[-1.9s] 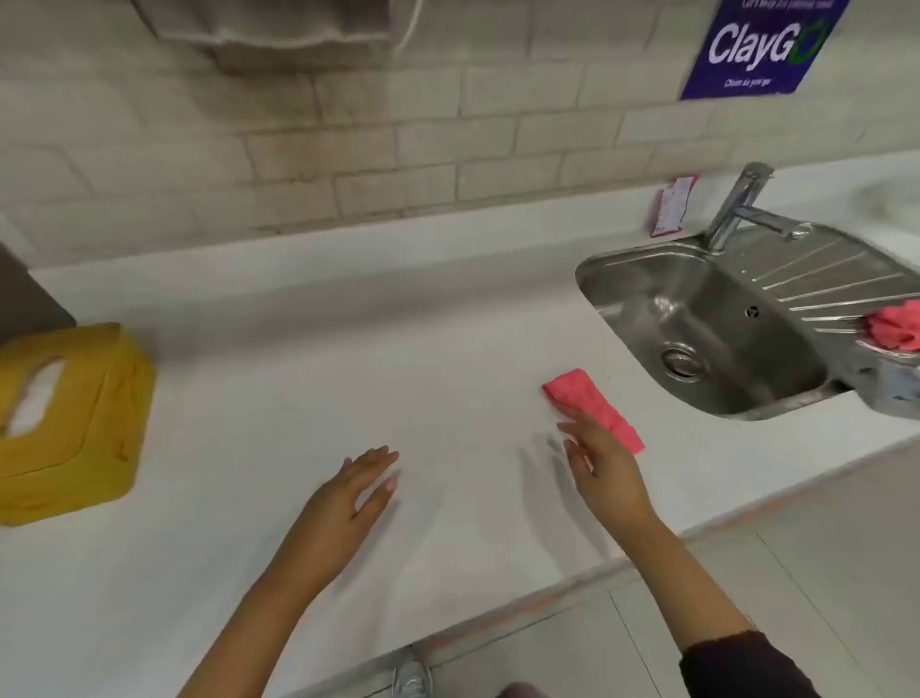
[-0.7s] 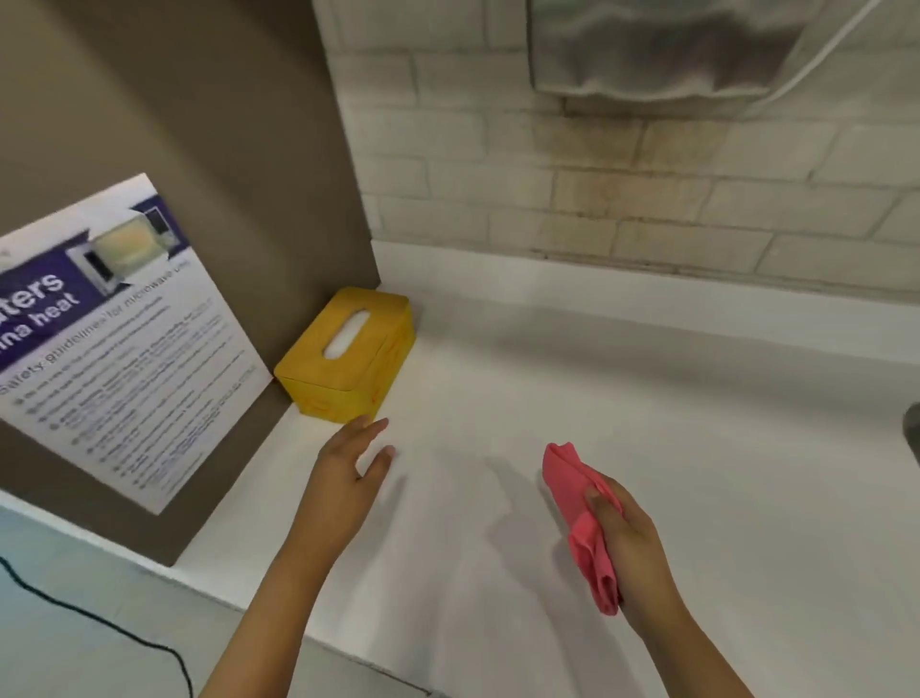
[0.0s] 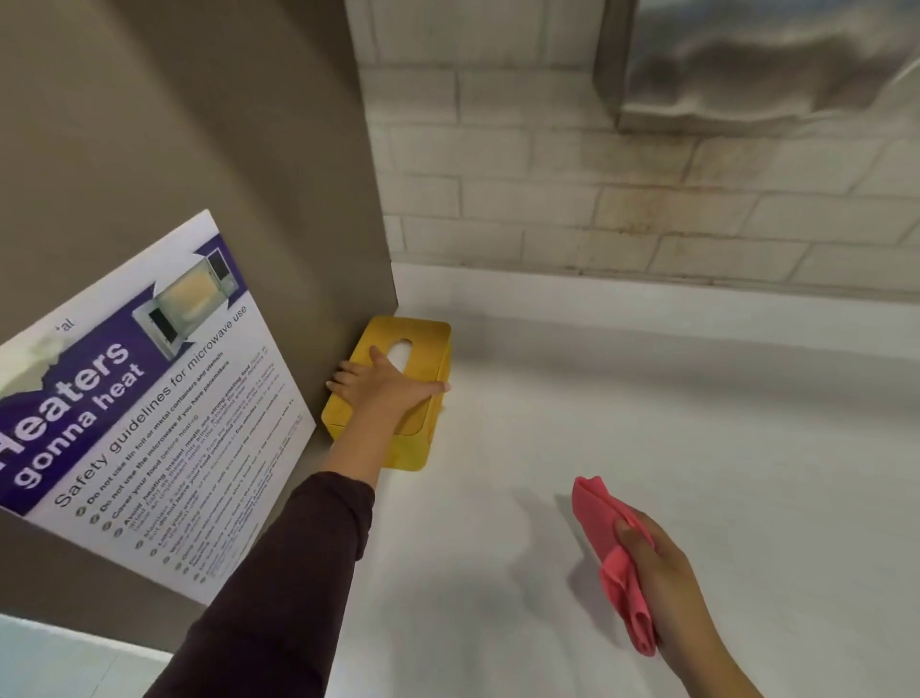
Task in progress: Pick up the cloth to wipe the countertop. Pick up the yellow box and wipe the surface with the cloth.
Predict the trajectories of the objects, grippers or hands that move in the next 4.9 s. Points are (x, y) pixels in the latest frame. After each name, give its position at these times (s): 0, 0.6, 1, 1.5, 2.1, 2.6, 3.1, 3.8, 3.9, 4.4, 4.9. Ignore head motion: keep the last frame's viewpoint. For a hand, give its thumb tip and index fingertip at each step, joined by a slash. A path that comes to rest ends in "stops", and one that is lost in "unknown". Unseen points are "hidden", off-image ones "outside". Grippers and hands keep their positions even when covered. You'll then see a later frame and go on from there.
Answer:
pink cloth: (612, 557) (718, 548) (739, 544) (710, 511) (690, 520) (690, 525) (667, 529) (676, 519) (666, 523) (660, 520) (646, 524)
yellow tissue box: (394, 391) (513, 487) (567, 535) (565, 533) (564, 532) (568, 533) (574, 525) stops
left hand: (450, 385)/(368, 344) (529, 458)/(518, 405) (600, 511)/(614, 467) (611, 473)/(623, 464) (556, 489)/(584, 475) (564, 498)/(586, 478) (561, 496)/(584, 476) stops
right hand: (619, 522)/(594, 493) (735, 527)/(723, 479) (749, 523)/(746, 466) (702, 509)/(692, 454) (682, 515)/(665, 462) (688, 520)/(669, 467) (671, 524)/(640, 477) (677, 508)/(658, 464) (665, 513)/(643, 464) (658, 511)/(633, 465) (647, 523)/(616, 477)

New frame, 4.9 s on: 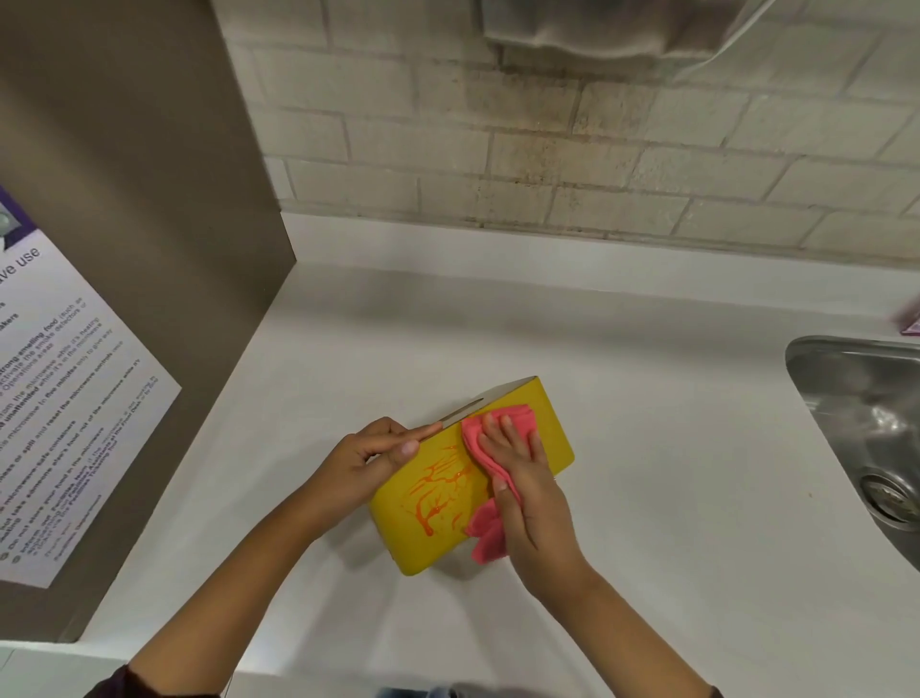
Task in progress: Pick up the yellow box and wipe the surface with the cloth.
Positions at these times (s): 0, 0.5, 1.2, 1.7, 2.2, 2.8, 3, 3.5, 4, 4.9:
pink cloth: (489, 466) (497, 456) (523, 465) (509, 463) (502, 466) (499, 458) (479, 472) (461, 477) (444, 481) (453, 472)
left hand: (415, 441)/(442, 422) (415, 446)/(439, 421) (420, 444)/(438, 417) (411, 448)/(438, 419) (404, 439)/(436, 420) (407, 440)/(439, 421) (406, 436)/(436, 418) (404, 428)/(438, 413) stops
right hand: (499, 466)/(475, 424) (505, 444)/(482, 404) (535, 444)/(501, 422) (518, 445)/(481, 422) (512, 453)/(474, 434) (513, 439)/(482, 408) (484, 467)/(453, 434) (468, 476)/(438, 444) (453, 478)/(423, 447) (461, 460)/(430, 429)

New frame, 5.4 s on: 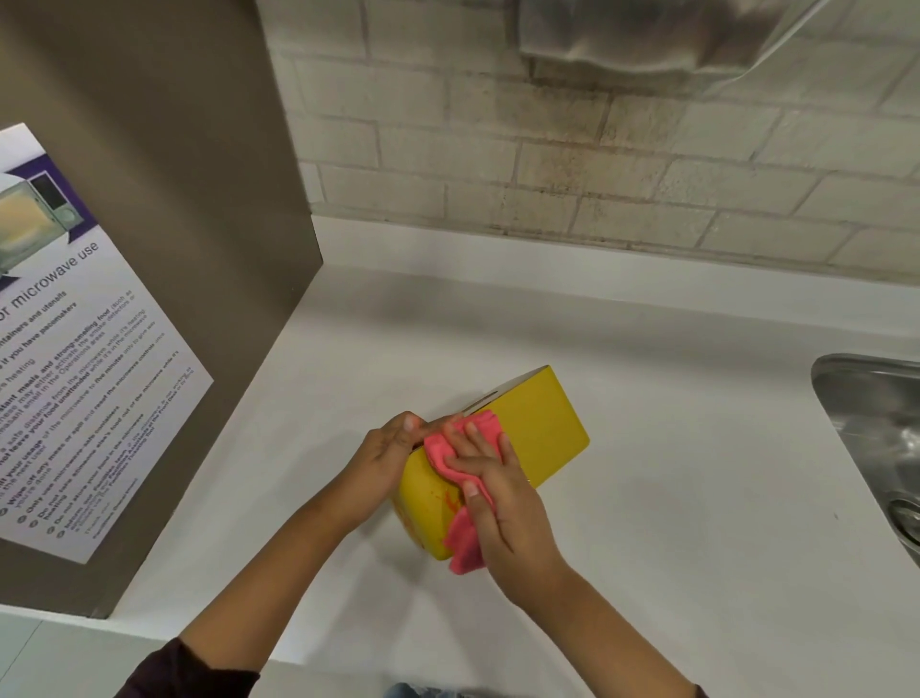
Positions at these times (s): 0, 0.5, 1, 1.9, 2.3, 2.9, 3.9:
pink cloth: (457, 479) (445, 490) (442, 498) (420, 525) (489, 592) (572, 411) (556, 393)
yellow tissue box: (490, 459) (492, 459) (491, 458) (484, 456) (493, 449) (481, 462) (468, 455)
left hand: (415, 411)/(456, 430) (411, 408)/(460, 429) (407, 410)/(464, 421) (401, 390)/(469, 410) (424, 406)/(476, 407) (442, 442)/(461, 405) (432, 438)/(451, 397)
right hand: (468, 468)/(435, 445) (456, 484)/(421, 470) (455, 491)/(420, 478) (426, 538)/(393, 530) (496, 572)/(460, 571) (582, 387)/(564, 376) (559, 408)/(563, 363)

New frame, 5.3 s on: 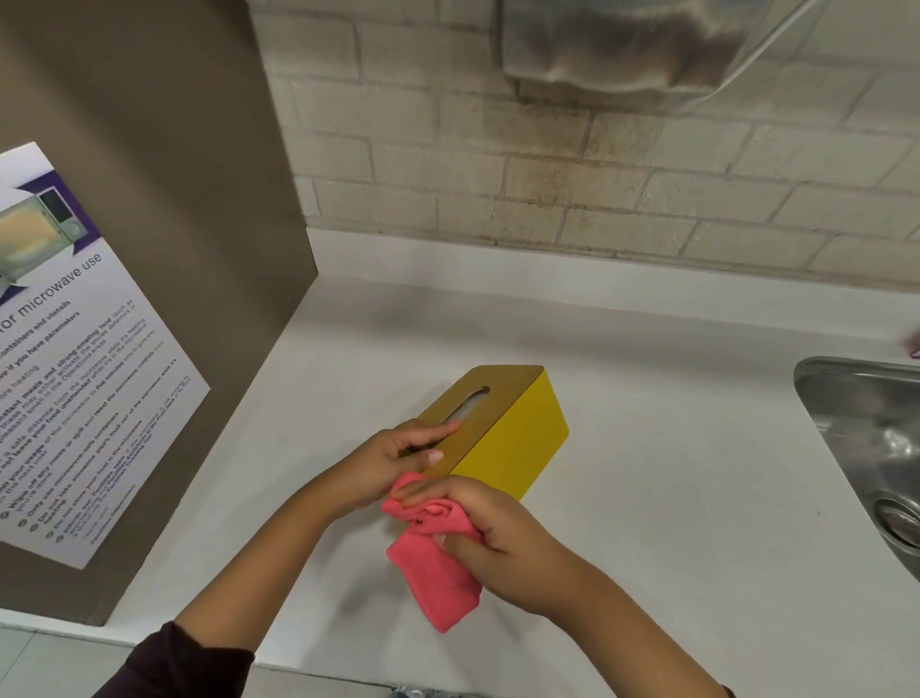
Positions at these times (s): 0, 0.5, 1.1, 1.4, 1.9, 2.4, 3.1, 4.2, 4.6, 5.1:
pink cloth: (431, 554) (623, 490) (607, 482) (572, 516) (596, 427) (564, 400) (562, 409) (554, 417) (529, 419) (496, 392)
yellow tissue box: (487, 442) (475, 455) (471, 442) (463, 415) (470, 433) (482, 440) (478, 437) (472, 439) (472, 442) (466, 457)
left hand: (441, 455)/(456, 418) (455, 428)/(460, 406) (467, 383)/(474, 393) (403, 360)/(437, 369) (426, 391)/(449, 405) (447, 398)/(466, 405) (442, 395)/(462, 402) (440, 394)/(461, 401) (444, 396)/(465, 404) (451, 401)/(472, 404)
right hand: (444, 526)/(398, 491) (626, 479)/(618, 453) (603, 455)/(558, 429) (567, 510)/(550, 482) (617, 429)/(596, 378) (582, 401)/(578, 353) (599, 415)/(608, 360) (568, 453)/(579, 367) (515, 429)/(510, 360) (499, 406)/(480, 361)

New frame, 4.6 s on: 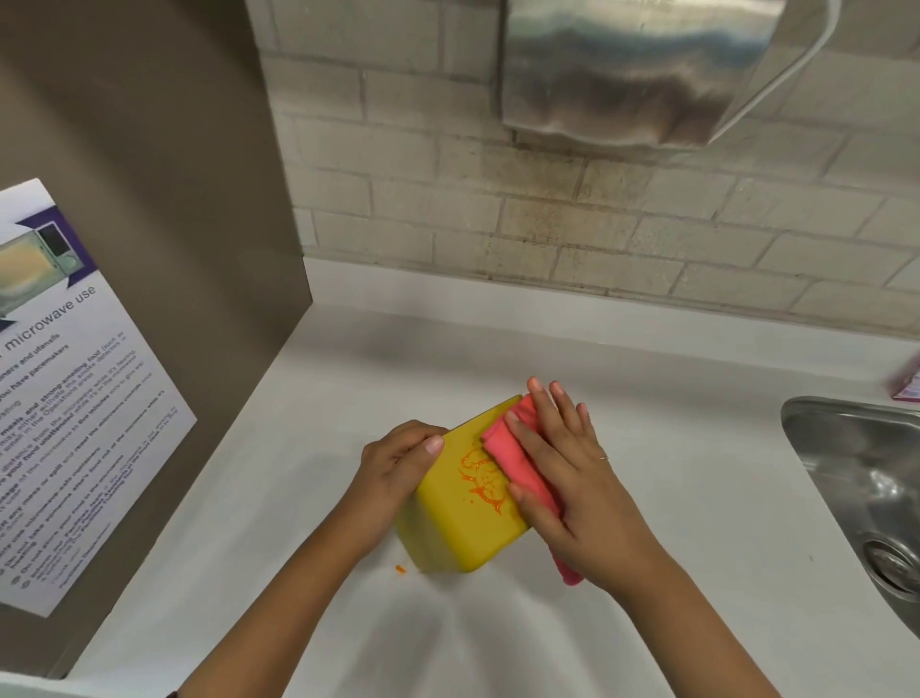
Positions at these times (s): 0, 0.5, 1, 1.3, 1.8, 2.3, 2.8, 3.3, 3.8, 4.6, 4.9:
pink cloth: (523, 465) (491, 436) (481, 452) (491, 432) (466, 448) (457, 472) (481, 469) hidden hidden hidden hidden
right hand: (510, 475)/(505, 404) (494, 451)/(475, 404) (493, 467)/(463, 426) (491, 445)/(465, 401) (473, 462)/(451, 417) (467, 483)/(438, 442) (493, 476)/(456, 448) unknown

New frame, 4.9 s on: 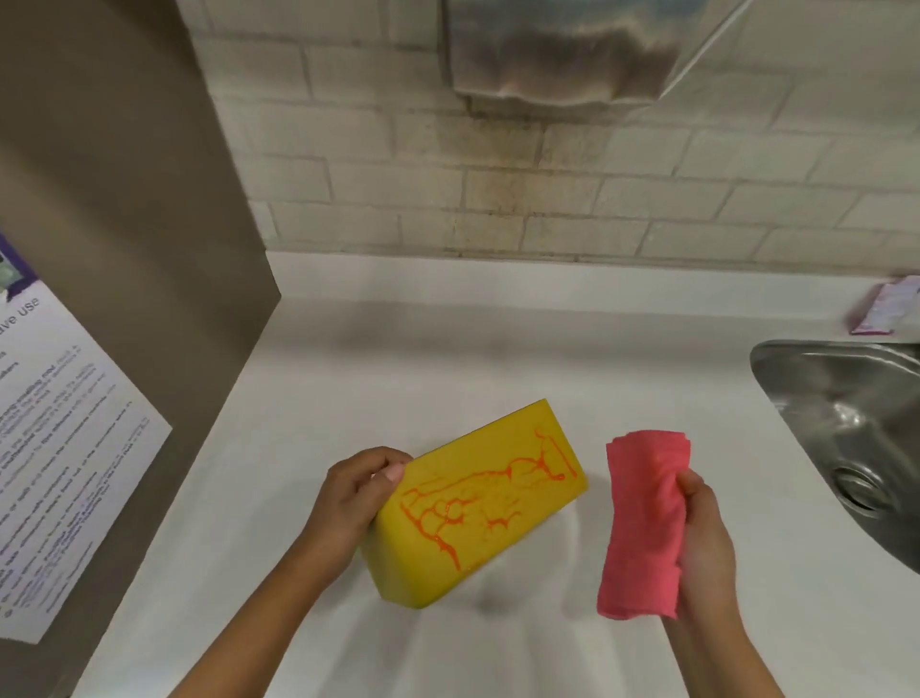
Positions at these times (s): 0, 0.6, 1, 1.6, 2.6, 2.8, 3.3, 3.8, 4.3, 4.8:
pink cloth: hidden (754, 562) (706, 548) (699, 543) (720, 539) (671, 526) (646, 528) (647, 544) (661, 537) (662, 538)
yellow tissue box: hidden (637, 562) (617, 554) (636, 550) (635, 538) (636, 530) (645, 525) (652, 524) (643, 518) (645, 518)

